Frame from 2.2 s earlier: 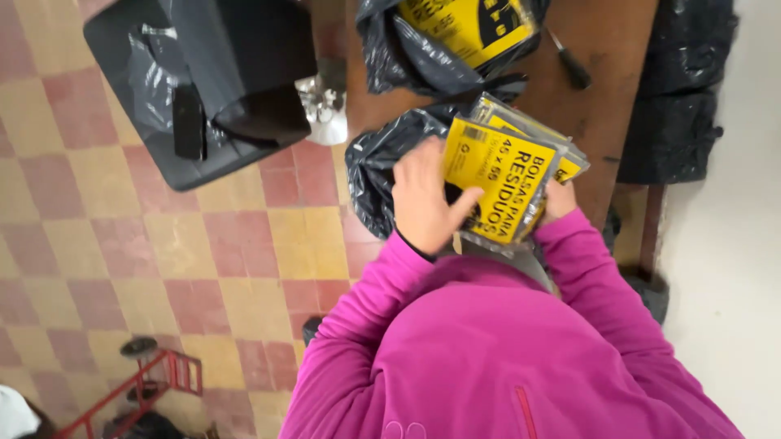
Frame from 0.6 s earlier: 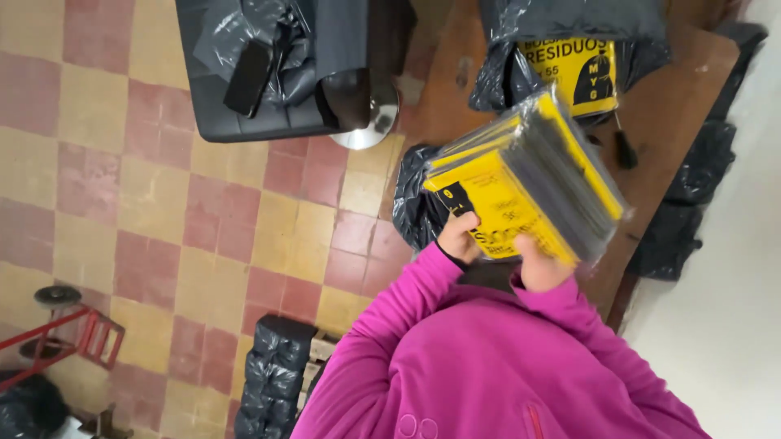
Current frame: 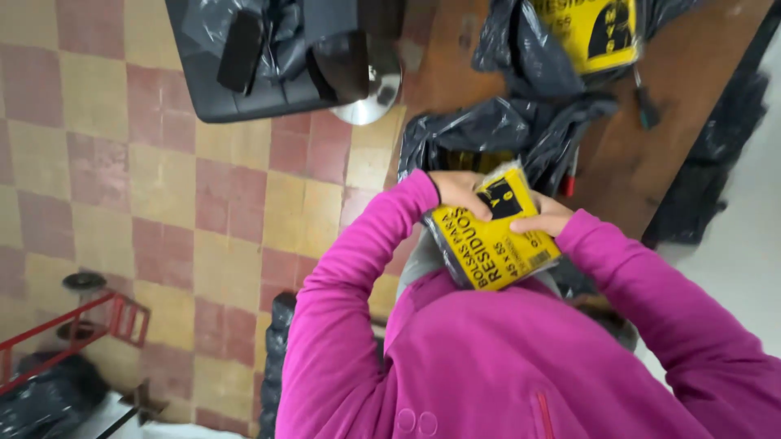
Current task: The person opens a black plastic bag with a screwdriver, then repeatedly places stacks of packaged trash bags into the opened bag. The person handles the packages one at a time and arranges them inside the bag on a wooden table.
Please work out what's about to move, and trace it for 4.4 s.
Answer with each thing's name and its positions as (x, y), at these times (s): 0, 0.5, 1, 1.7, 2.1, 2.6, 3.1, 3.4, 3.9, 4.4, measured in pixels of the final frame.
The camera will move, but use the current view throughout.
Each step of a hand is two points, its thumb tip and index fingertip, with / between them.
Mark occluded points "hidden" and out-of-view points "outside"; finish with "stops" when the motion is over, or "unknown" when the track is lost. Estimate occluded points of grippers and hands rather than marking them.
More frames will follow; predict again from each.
stack of yellow trash bag packs: (494, 232) (495, 205) (496, 181) (453, 175) (439, 176) (442, 179) (454, 161) (470, 153) (485, 174) (485, 174)
black plastic bag: (494, 134) (480, 133) (465, 135) (510, 154) (475, 141) (468, 152) (477, 150) (472, 150) (468, 163) (468, 163)
black plastic bag: (543, 43) (543, 43) (543, 43) (543, 43) (543, 43) (543, 43) (543, 43) (543, 43) outside outside
left hand: (487, 220)/(500, 210) (442, 160)/(438, 157) (454, 177)/(455, 155) (442, 135)/(442, 137) (398, 195)/(380, 200) (435, 217)/(419, 212) (454, 242)/(466, 241) (479, 197)/(482, 194) outside outside
right hand: (508, 237)/(497, 205) (520, 207)/(507, 188) (507, 194)/(517, 170) (454, 178)/(461, 150) (446, 167)/(458, 153) (444, 166)/(456, 153) (448, 166)/(469, 145) (484, 186)/(482, 174) (568, 49)/(569, 25) outside

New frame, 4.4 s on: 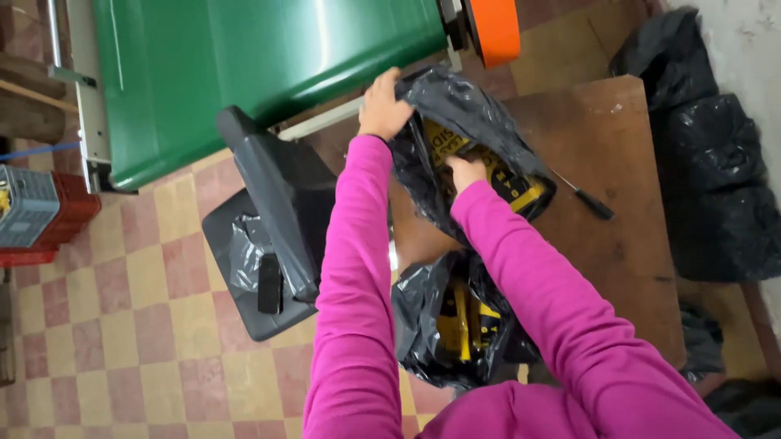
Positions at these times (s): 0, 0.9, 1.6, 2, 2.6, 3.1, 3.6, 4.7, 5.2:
stack of yellow trash bag packs: (449, 149) (450, 147) (578, 336) (552, 373) (573, 351) (584, 358) (588, 372) (594, 368) (587, 358)
black plastic bag: (464, 134) (471, 131) (428, 346) stops
left hand: (417, 95)/(397, 69) (412, 120)/(396, 99) (528, 394)/(523, 351) (500, 416)/(494, 368) (521, 406)/(513, 390) (523, 408)/(529, 386) (533, 430)/(540, 396) (576, 425)/(563, 407) (549, 409)/(559, 374)
right hand: (448, 154)/(450, 147) (456, 117)/(456, 113) (605, 339)/(560, 314) (571, 352)/(536, 324) (591, 359)/(557, 324) (648, 386)/(612, 341) (598, 361)/(578, 319) (598, 339)/(570, 309) (594, 327)/(567, 294)

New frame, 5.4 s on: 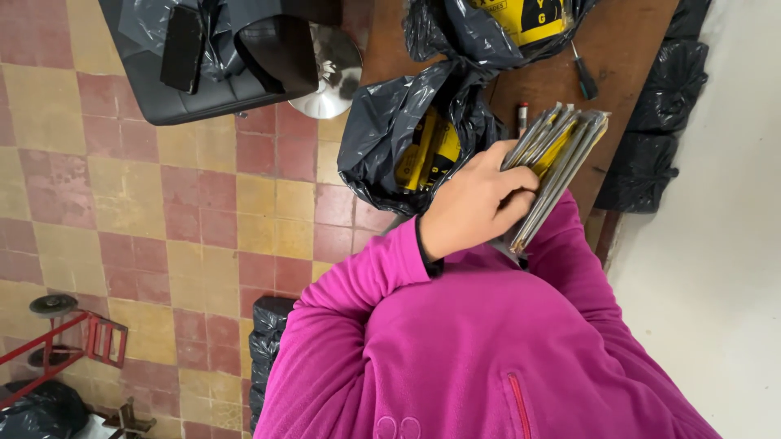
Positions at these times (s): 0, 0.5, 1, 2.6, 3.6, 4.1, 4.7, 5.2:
stack of yellow trash bag packs: (553, 174) (558, 176) (540, 161) (562, 38) (538, 40) (546, 62) (552, 152) (550, 241)
single yellow trash bag pack: hidden hidden hidden outside outside outside (546, 143) (544, 247)
black plastic bag: (488, 30) (488, 30) (488, 30) outside (563, 31) stops
left hand: (529, 198)/(534, 189) (534, 208)/(535, 180) (531, 199)/(518, 183) outside outside outside (534, 134)/(522, 73) (525, 227)/(509, 182)
right hand: (555, 167)/(543, 132) (557, 173)/(539, 138) (550, 160)/(525, 127) (577, 50)/(574, 32) (549, 57)/(550, 39) (548, 72)/(547, 55) (558, 152)/(553, 136) (574, 236)/(555, 224)

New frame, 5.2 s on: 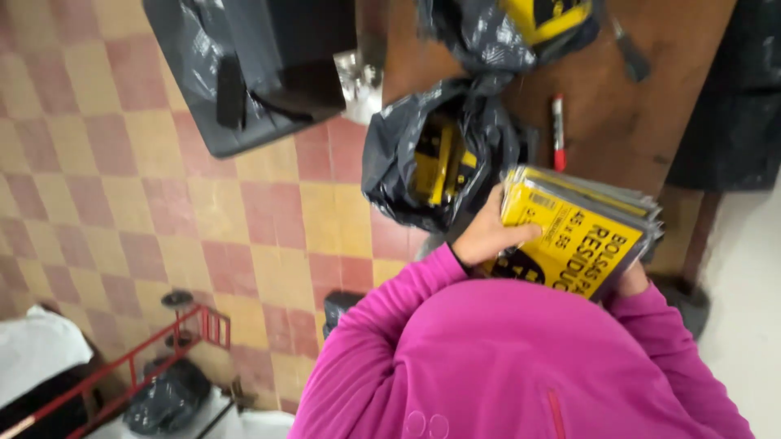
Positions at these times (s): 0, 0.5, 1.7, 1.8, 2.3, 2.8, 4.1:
stack of yellow trash bag packs: (574, 238) (557, 179) (464, 188) (483, 178) (508, 156) (476, 172) (447, 143)
single yellow trash bag pack: (569, 244) (556, 190) (470, 186) (488, 179) (511, 156) (476, 172) (448, 143)
black plastic bag: (437, 152) (437, 152) (427, 118) (414, 129) (425, 145) (446, 149) (448, 123)
left hand: (534, 227)/(520, 178) (451, 233)/(475, 180) (420, 143)/(441, 144) (417, 141)/(440, 143) (483, 232)/(466, 218) (497, 260)/(511, 244) (498, 176)/(500, 162)
right hand: (607, 230)/(587, 216) (565, 207)/(567, 174) (490, 200)/(469, 179) (506, 192)/(490, 170) (522, 173)/(526, 147) (491, 202)/(505, 162) (510, 122)/(518, 135)

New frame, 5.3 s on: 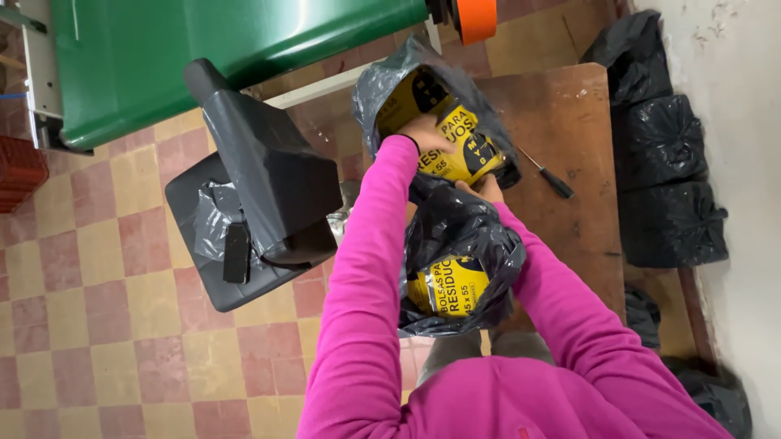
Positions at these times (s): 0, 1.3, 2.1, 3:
stack of yellow trash bag packs: (461, 149) (477, 252) (463, 266) (458, 271)
left hand: (455, 150)/(452, 129) (449, 355)/(427, 329) (451, 329)/(462, 317) (416, 306)/(420, 291)
right hand: (458, 180)/(474, 177) (495, 246)/(491, 242) (470, 256)/(456, 240) (497, 252)/(483, 237)

